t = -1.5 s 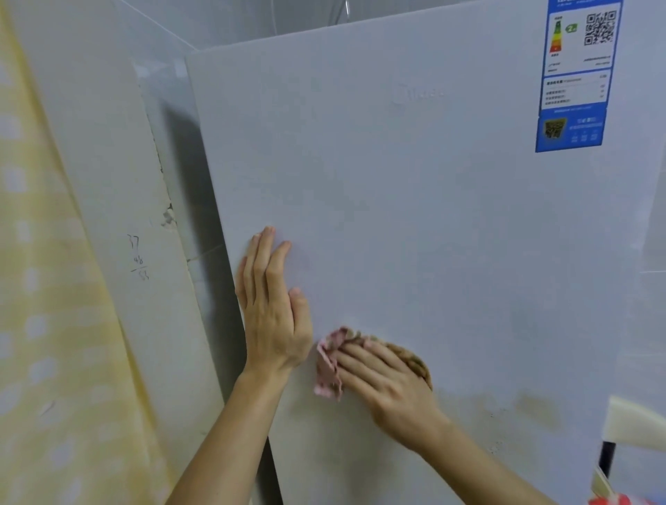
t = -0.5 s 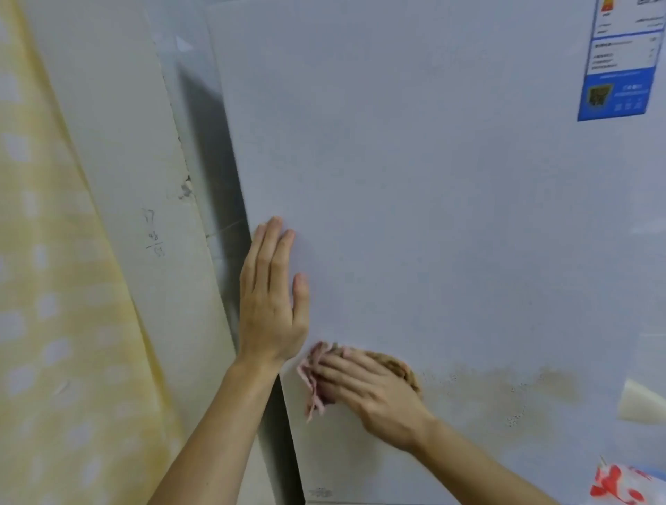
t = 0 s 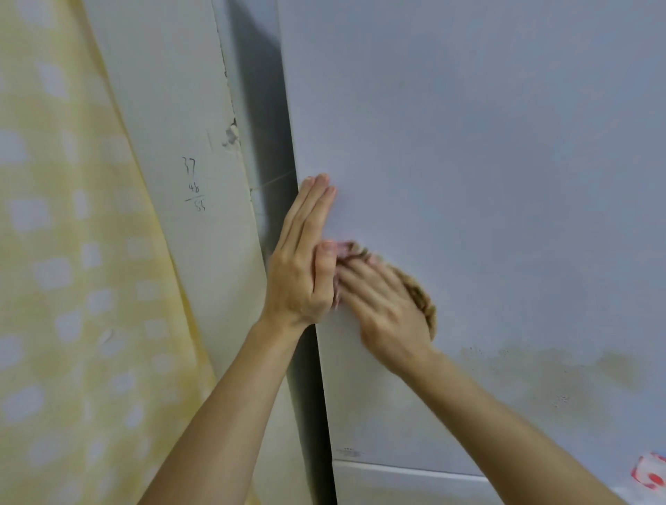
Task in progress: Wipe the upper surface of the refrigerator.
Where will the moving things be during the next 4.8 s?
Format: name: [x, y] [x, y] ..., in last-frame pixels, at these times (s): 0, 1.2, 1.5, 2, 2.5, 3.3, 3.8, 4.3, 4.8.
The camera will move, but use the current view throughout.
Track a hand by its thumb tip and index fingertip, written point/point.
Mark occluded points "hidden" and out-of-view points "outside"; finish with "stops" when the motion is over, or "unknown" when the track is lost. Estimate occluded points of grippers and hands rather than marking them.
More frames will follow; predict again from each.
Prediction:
pink floral rag: [380, 283] [350, 346] [357, 322] [400, 308] [403, 400] [465, 389] [483, 365] [538, 328] [504, 404]
left hand: [322, 232]/[324, 188] [317, 243]/[298, 194] [315, 243]/[297, 195] [324, 261]/[311, 200] [361, 274]/[358, 213] [399, 319]/[393, 266] [404, 339]/[392, 290] [413, 369]/[403, 318] [420, 372]/[407, 320]
right hand: [357, 285]/[340, 268] [362, 346]/[339, 333] [363, 331]/[337, 313] [410, 310]/[400, 285] [424, 414]/[390, 383] [470, 392]/[443, 369] [489, 369]/[471, 353] [517, 336]/[531, 307] [492, 423]/[508, 373]

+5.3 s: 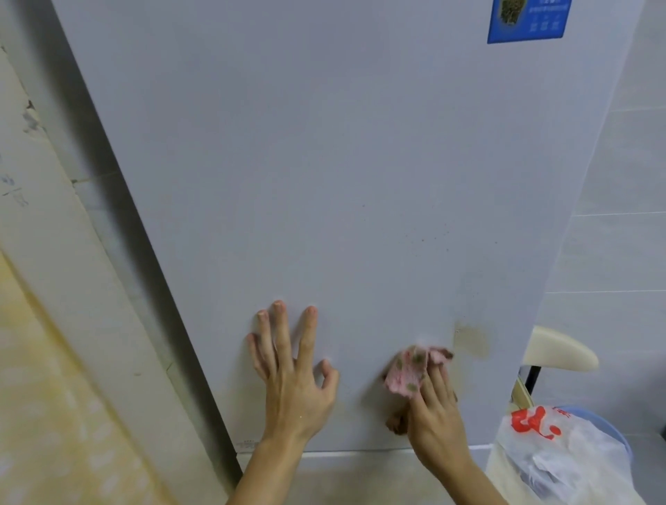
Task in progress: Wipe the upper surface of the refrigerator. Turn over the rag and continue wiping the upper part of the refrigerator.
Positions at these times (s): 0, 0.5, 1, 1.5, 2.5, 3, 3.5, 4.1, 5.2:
pink floral rag: [414, 379] [456, 287] [472, 324] [469, 376] [502, 334] [467, 347] [400, 347] [365, 395] [396, 371]
left hand: [322, 361]/[306, 307] [356, 355]/[345, 307] [362, 349]/[352, 301] [394, 338]/[377, 292] [401, 340]/[384, 291] [396, 345]/[390, 298] [397, 357]/[406, 352] [364, 346]/[375, 353] [377, 363]/[405, 376]
right hand: [408, 390]/[411, 356] [453, 313]/[454, 268] [462, 353]/[469, 301] [464, 395]/[469, 349] [495, 359]/[496, 314] [458, 379]/[445, 345] [385, 379]/[382, 352] [387, 375]/[387, 368] [404, 365]/[406, 294]

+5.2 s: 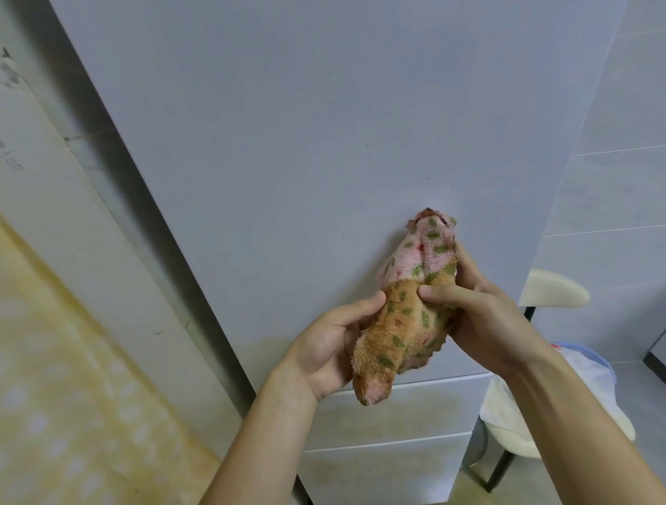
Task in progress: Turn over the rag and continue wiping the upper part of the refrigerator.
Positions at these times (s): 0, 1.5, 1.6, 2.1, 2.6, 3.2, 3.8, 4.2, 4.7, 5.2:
pink floral rag: [408, 304] [394, 304] [394, 306] [451, 288] [379, 286] [367, 222] [314, 92] [353, 133] [416, 152] [441, 187]
left hand: [390, 298]/[416, 309] [347, 260]/[388, 265] [349, 259]/[390, 268] [367, 263]/[367, 247] [379, 266]/[400, 244] [320, 223]/[306, 191] [247, 183]/[236, 146] [256, 182]/[239, 144] [310, 187]/[292, 140] [337, 182]/[324, 143]
right hand: [416, 297]/[414, 233] [436, 256]/[416, 257] [408, 283]/[418, 283] [464, 240]/[449, 243] [402, 248]/[391, 208] [367, 225]/[363, 210] [268, 117]/[298, 38] [338, 146]/[341, 92] [388, 161]/[412, 102] [421, 197]/[436, 151]

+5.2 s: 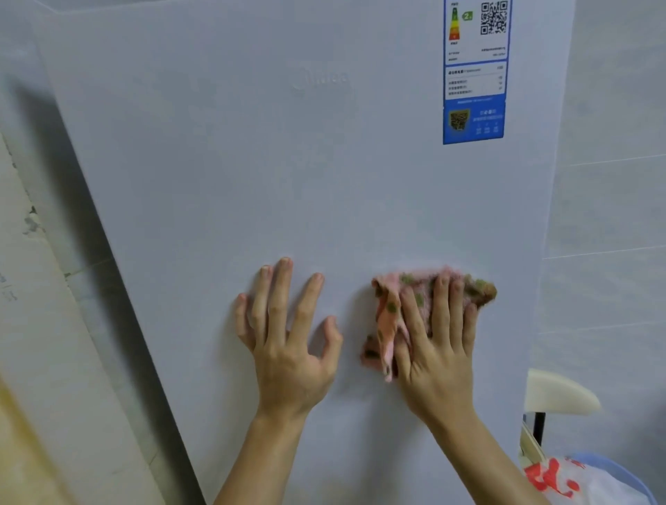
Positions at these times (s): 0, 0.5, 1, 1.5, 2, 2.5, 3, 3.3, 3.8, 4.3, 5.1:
pink floral rag: [421, 315] [469, 286] [492, 386] [504, 214] [490, 427] [443, 283] [368, 450] [352, 429] [351, 435] [358, 491] [334, 468]
left hand: [322, 310]/[309, 276] [340, 320]/[337, 283] [363, 323]/[370, 284] [364, 326]/[370, 286] [367, 326]/[369, 284] [296, 376]/[281, 325] [255, 387]/[235, 342] [236, 393]/[219, 350] [342, 446]/[314, 397] [318, 447]/[326, 435] [291, 444]/[304, 429]
right hand: [404, 324]/[414, 282] [448, 291]/[465, 246] [473, 388]/[493, 349] [505, 226]/[526, 185] [471, 431]/[495, 391] [419, 297]/[439, 258] [342, 459]/[345, 417] [326, 364]/[344, 332] [351, 383]/[345, 347] [474, 427]/[392, 436] [365, 414]/[372, 419]

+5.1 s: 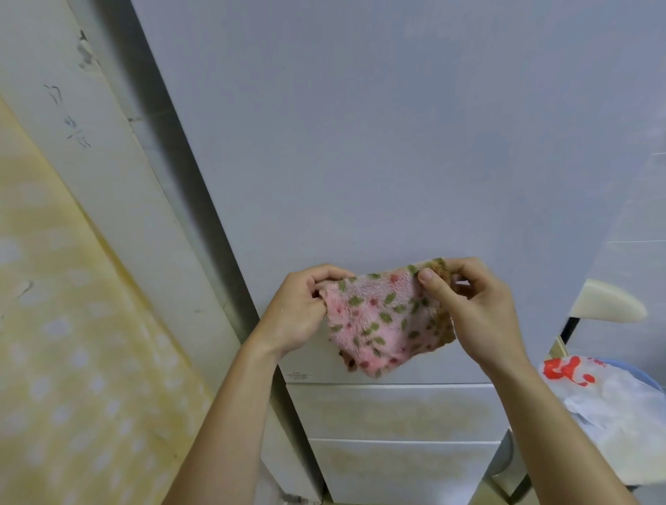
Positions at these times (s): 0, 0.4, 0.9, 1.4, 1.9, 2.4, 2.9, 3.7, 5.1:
pink floral rag: [387, 315] [377, 303] [413, 314] [423, 310] [374, 293] [395, 300] [490, 297] [330, 319] [298, 272]
left hand: [346, 296]/[360, 283] [334, 289]/[354, 270] [384, 346]/[405, 312] [413, 339]/[420, 315] [349, 280]/[340, 291] [368, 282]/[363, 286] [445, 292]/[444, 277] [266, 274]/[261, 249] [239, 266]/[209, 236]
right hand: [421, 273]/[427, 279] [416, 283]/[423, 281] [424, 268]/[422, 269] [440, 258]/[443, 260] [404, 265]/[432, 267] [425, 294]/[433, 294] [488, 294]/[555, 286] [307, 334]/[296, 305] [292, 281]/[278, 247]

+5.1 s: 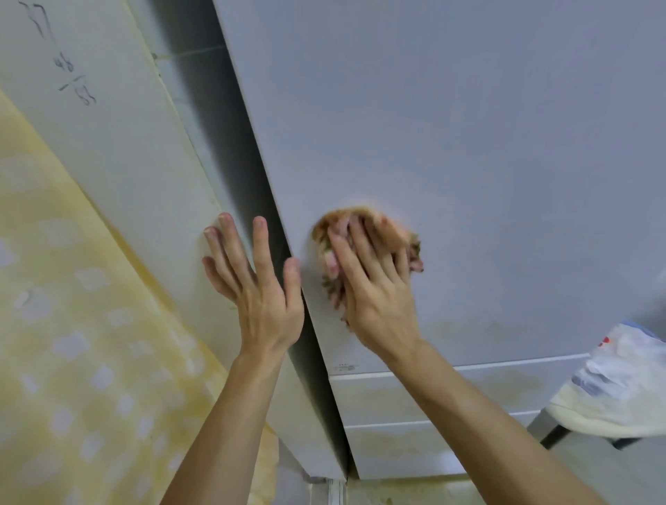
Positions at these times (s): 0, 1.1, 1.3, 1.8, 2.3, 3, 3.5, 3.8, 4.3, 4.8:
pink floral rag: [364, 255] [372, 266] [413, 296] [462, 220] [564, 190] [545, 275] [626, 199] [586, 295] outside outside
left hand: [288, 253]/[253, 218] [281, 245]/[269, 207] [328, 238]/[309, 198] [365, 238]/[356, 192] [402, 234]/[389, 186] [465, 235]/[456, 183] [479, 225]/[459, 180] [509, 227]/[518, 175] [473, 248]/[472, 182] [451, 254]/[441, 189]
right hand: [353, 266]/[342, 226] [354, 278]/[344, 249] [420, 304]/[387, 282] [455, 227]/[440, 189] [555, 193]/[548, 159] [541, 285]/[526, 269] [605, 215]/[604, 175] [579, 300]/[559, 282] outside [625, 235]/outside

